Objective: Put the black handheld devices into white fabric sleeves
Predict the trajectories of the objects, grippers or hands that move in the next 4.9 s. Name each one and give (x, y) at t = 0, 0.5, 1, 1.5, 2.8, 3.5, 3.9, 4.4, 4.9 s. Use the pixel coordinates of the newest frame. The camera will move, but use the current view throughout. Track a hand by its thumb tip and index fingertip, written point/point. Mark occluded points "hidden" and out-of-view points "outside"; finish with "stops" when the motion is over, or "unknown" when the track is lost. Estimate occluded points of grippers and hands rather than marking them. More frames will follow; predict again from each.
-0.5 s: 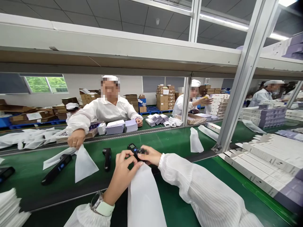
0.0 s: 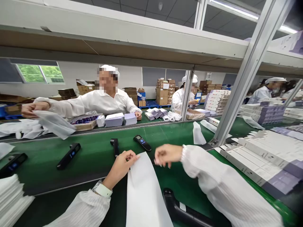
black handheld device: (184, 211) (163, 209) (171, 139) (165, 174) hidden hidden hidden hidden hidden
black handheld device: (142, 143) (142, 143) (142, 143) (142, 143) (144, 146) (139, 187) hidden hidden hidden
black handheld device: (115, 147) (115, 147) (115, 147) (115, 147) (115, 147) (115, 147) (115, 147) (169, 132) (172, 137)
white fabric sleeve: (144, 192) (143, 187) (161, 189) (166, 173) (200, 129) stops
white fabric sleeve: hidden hidden hidden (142, 183) (138, 193) (135, 183) (181, 123) (187, 132) (187, 132)
white fabric sleeve: hidden hidden hidden hidden hidden hidden (139, 187) (139, 192) (141, 198)
left hand: (139, 156)/(134, 163) (141, 163)/(138, 170) (157, 169)/(154, 175) (148, 152)/(147, 148) (139, 170)/(139, 173) (135, 149)/(135, 149) (137, 176)/(134, 172) (139, 169)/(134, 173) (139, 169)/(138, 174)
right hand: (156, 168)/(157, 166) (164, 222)/(162, 199) (171, 126)/(177, 118) (164, 143)/(161, 149) (142, 138)/(147, 129) (140, 158)/(138, 159) (186, 115)/(184, 116) (171, 133)/(173, 124) (186, 136)/(187, 126)

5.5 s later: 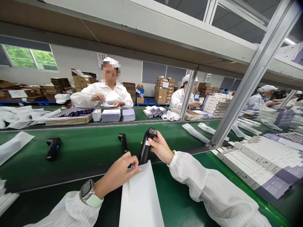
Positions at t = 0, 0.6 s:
black handheld device: (147, 146) (152, 180)
white fabric sleeve: (141, 197) (152, 180)
left hand: (141, 167)/(135, 171) (136, 148)/(135, 149)
right hand: (150, 139)/(150, 133) (155, 138)/(150, 143)

